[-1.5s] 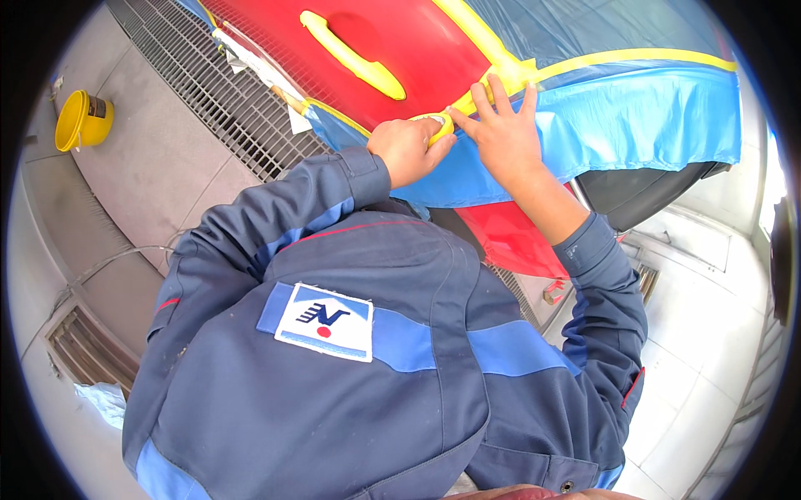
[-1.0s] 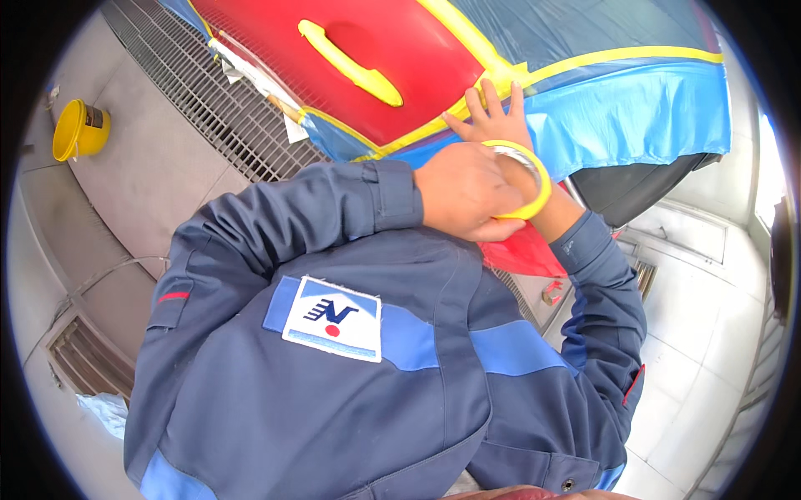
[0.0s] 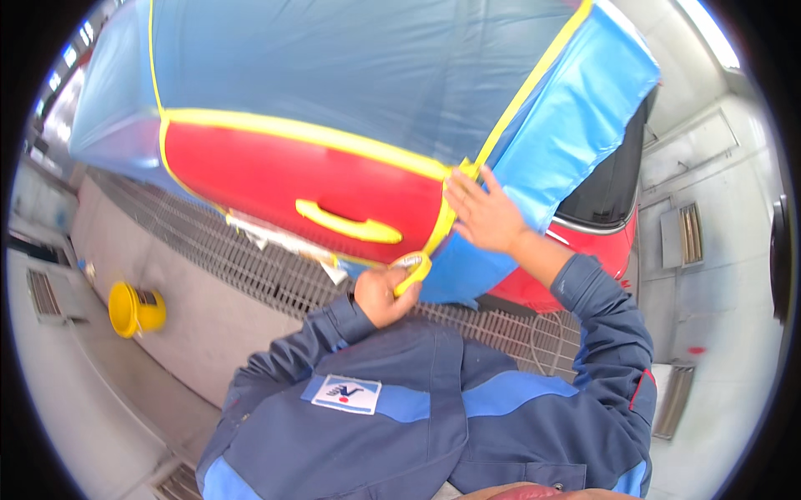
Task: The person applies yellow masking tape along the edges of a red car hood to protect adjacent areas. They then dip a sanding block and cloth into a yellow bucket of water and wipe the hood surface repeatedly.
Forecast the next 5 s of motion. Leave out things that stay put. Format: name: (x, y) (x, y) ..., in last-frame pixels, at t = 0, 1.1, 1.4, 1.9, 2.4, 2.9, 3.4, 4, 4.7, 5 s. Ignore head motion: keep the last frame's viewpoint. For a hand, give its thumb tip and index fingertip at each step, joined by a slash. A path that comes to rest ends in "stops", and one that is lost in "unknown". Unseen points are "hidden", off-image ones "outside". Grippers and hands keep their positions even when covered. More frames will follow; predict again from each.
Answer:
yellow masking tape roll: (411, 272) (421, 426) (372, 379) (399, 367) (408, 412) (416, 410) (396, 395) (399, 393) (404, 387) (394, 371)
left hand: (417, 288)/(410, 286) outside (353, 385)/(398, 390) (368, 348)/(396, 339) (369, 409)/(391, 397) (378, 410)/(402, 398) (359, 393)/(381, 382) (362, 391)/(386, 380) (367, 383)/(391, 373) (358, 362)/(382, 353)
right hand: (457, 225)/(449, 191) (443, 217)/(447, 183) (438, 236)/(443, 200) (450, 216)/(444, 203) (441, 215)/(437, 212) (444, 192)/(438, 185) (454, 234)/(440, 214) (447, 212)/(439, 178) (448, 193)/(447, 166) (453, 218)/(446, 194)

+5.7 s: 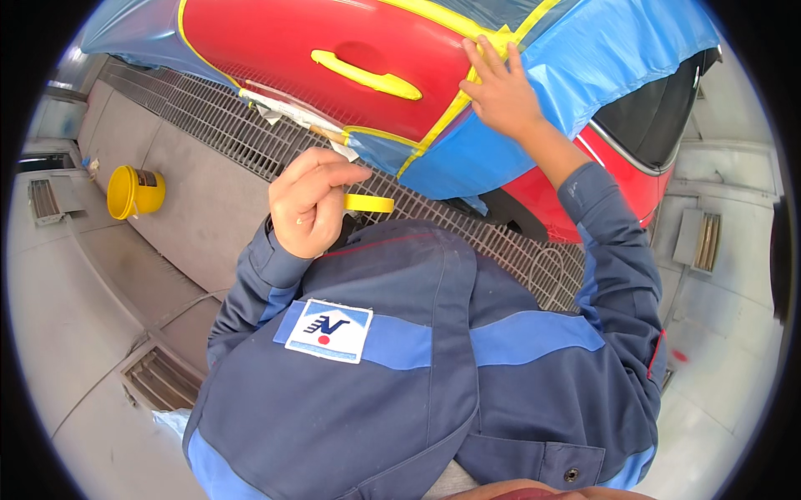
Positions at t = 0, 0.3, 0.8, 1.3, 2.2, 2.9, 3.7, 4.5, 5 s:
yellow masking tape roll: (367, 204) (367, 211) (352, 229) (396, 280) (321, 298) outside (191, 476) (175, 429) (175, 429)
left hand: (325, 180)/(358, 172) (327, 191)/(360, 182) (323, 209)/(339, 195) (367, 256)/(371, 245) (292, 292)/(310, 286) outside (182, 415)/(170, 409) (231, 281)/(225, 276) (163, 238)/(163, 246)
right hand: (475, 101)/(471, 90) (478, 94)/(471, 87) (443, 113)/(432, 101) (402, 264)/(406, 283) (342, 295)/(334, 302) (260, 343)/(259, 342) (403, 222)/(404, 223) (309, 200)/(316, 201) (136, 208)/(140, 204)

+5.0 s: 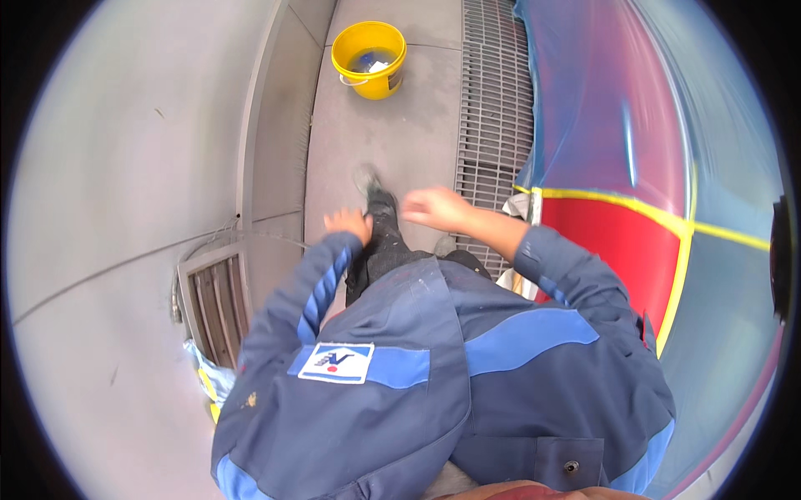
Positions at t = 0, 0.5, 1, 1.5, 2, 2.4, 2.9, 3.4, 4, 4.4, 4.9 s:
dark blue cloth: (365, 61) (365, 61) (365, 61) (370, 64) (373, 35) (372, 42) (388, 31) (382, 36) (380, 53) (402, 35) (382, 50)
left hand: (369, 219)/(354, 211) (307, 35)/(307, 39) (330, 47)/(335, 48) (384, 72)/(377, 73) (366, 21)/(371, 22) (347, 31)/(354, 29) (376, 33)/(380, 25) (368, 28)/(378, 22) (377, 45)/(381, 43) (375, 39)/(384, 21) (369, 37)/(378, 32)
right hand: (411, 220)/(415, 212) (210, 31)/(221, 33) (315, 44)/(321, 51) (340, 78)/(346, 86) (369, 50)/(382, 34) (378, 47)/(381, 43) (401, 20)/(391, 19) (388, 32)/(363, 39) (373, 64)/(381, 50) (399, 29)/(384, 37) (382, 34)/(362, 46)

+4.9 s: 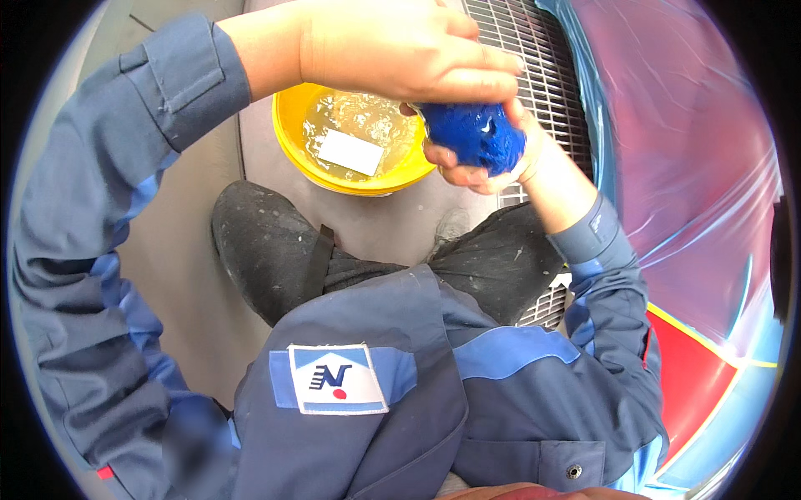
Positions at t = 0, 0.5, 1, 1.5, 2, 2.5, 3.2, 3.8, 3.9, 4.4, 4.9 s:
yellow bucket: (357, 125) (357, 125) (357, 125) (357, 125) (357, 125) (357, 125) (357, 125) (357, 125) (357, 125) (390, 110) (500, 196)
dark blue cloth: (473, 132) (391, 124) (430, 44) (475, 75) (440, 91) (390, 109) (309, 83) (311, 86) (311, 87) (297, 200) (407, 178)
gray-green sandpaper sheet: hidden hidden hidden hidden hidden hidden hidden (386, 112) (401, 108) (411, 149) (471, 233)
left hand: (449, 86)/(491, 78) (372, 76)/(379, 73) (379, 0)/outside outside (460, 34)/(457, 21) (399, 55)/(399, 55) (310, 66)/(296, 63) (311, 64)/(299, 61) (308, 64)/(297, 62) (329, 130)/(322, 103) (461, 140)/(460, 124)
right hand: (521, 96)/(401, 113) (364, 121)/(363, 110) (444, 24)/(389, 34) (572, 83)/(365, 51) (399, 94)/(398, 87) (364, 98)/(372, 100) (382, 136)/(384, 132) (387, 106)/(388, 99) (404, 108)/(402, 97) (428, 157)/(431, 159) (473, 249)/(473, 255)

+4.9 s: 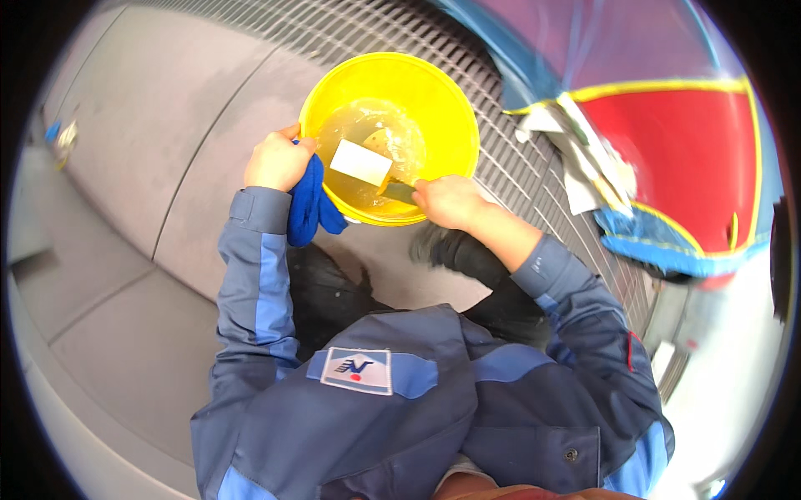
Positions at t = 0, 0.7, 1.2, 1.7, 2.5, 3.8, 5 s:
yellow bucket: (389, 139) (542, 229) (572, 252) (564, 248) (575, 234) stops
dark blue cloth: (310, 206) (484, 201) (578, 196) (573, 189) (594, 194) (599, 199) (600, 198)
gray-green sandpaper sheet: (399, 191) (519, 205) (567, 213) stops
left hand: (308, 141)/(300, 126) (525, 181)/(520, 170) (580, 200)/(580, 195) (576, 193)/(576, 187) (595, 198)/(596, 194) stops
right hand: (416, 197)/(424, 199) (501, 254)/(500, 267) (518, 229)/(518, 228) (507, 218)/(500, 218) (585, 231)/(584, 231) (515, 227)/(516, 228) (590, 229)/(582, 221)

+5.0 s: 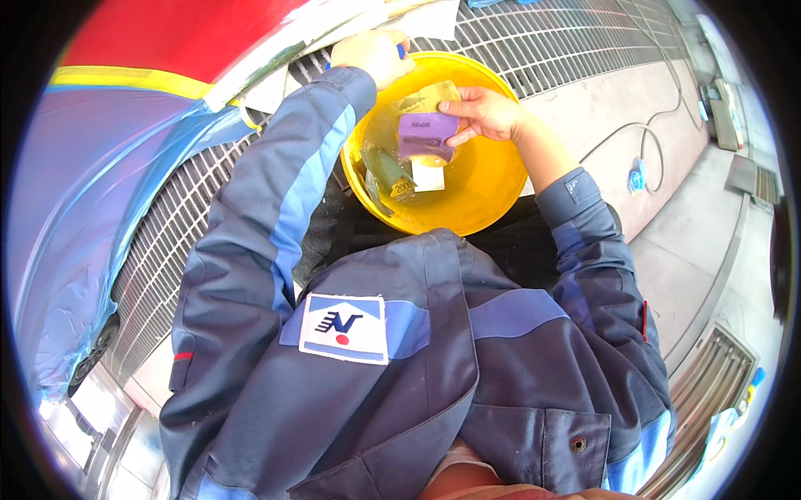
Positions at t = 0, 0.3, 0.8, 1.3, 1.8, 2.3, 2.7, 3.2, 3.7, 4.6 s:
yellow bucket: (434, 145) (435, 144) (435, 142) (433, 138) (440, 129) (443, 117) (443, 119) (440, 114) (454, 98) (453, 92)
dark blue cloth: (402, 51) (400, 50) (394, 59) (387, 58) (391, 54) (401, 46) (405, 48) (342, 46) (361, 26) (409, 29)
purple sanding pad: (427, 135) (436, 148) (438, 162) (452, 149) (469, 145) (469, 136) (464, 120) (457, 108) (485, 88) (448, 107)
dark gray sanding pad: (429, 97) (450, 102) (416, 104) stops
left hand: (409, 62)/(402, 51) (409, 61)/(402, 51) (404, 65)/(399, 57) (399, 63)/(395, 54) (401, 56)/(399, 52) (411, 47)/(408, 43) (413, 50)/(408, 44) (412, 47)/(407, 42) (428, 31)/(423, 26) (418, 27)/(417, 22)
right hand: (442, 108)/(427, 105) (465, 112)/(448, 110) (446, 163)/(444, 153) (461, 151)/(463, 122) (480, 142)/(475, 137) (478, 137)/(468, 129) (459, 130)/(461, 124) (461, 108)/(455, 107) (496, 87)/(484, 85) (463, 130)/(439, 122)

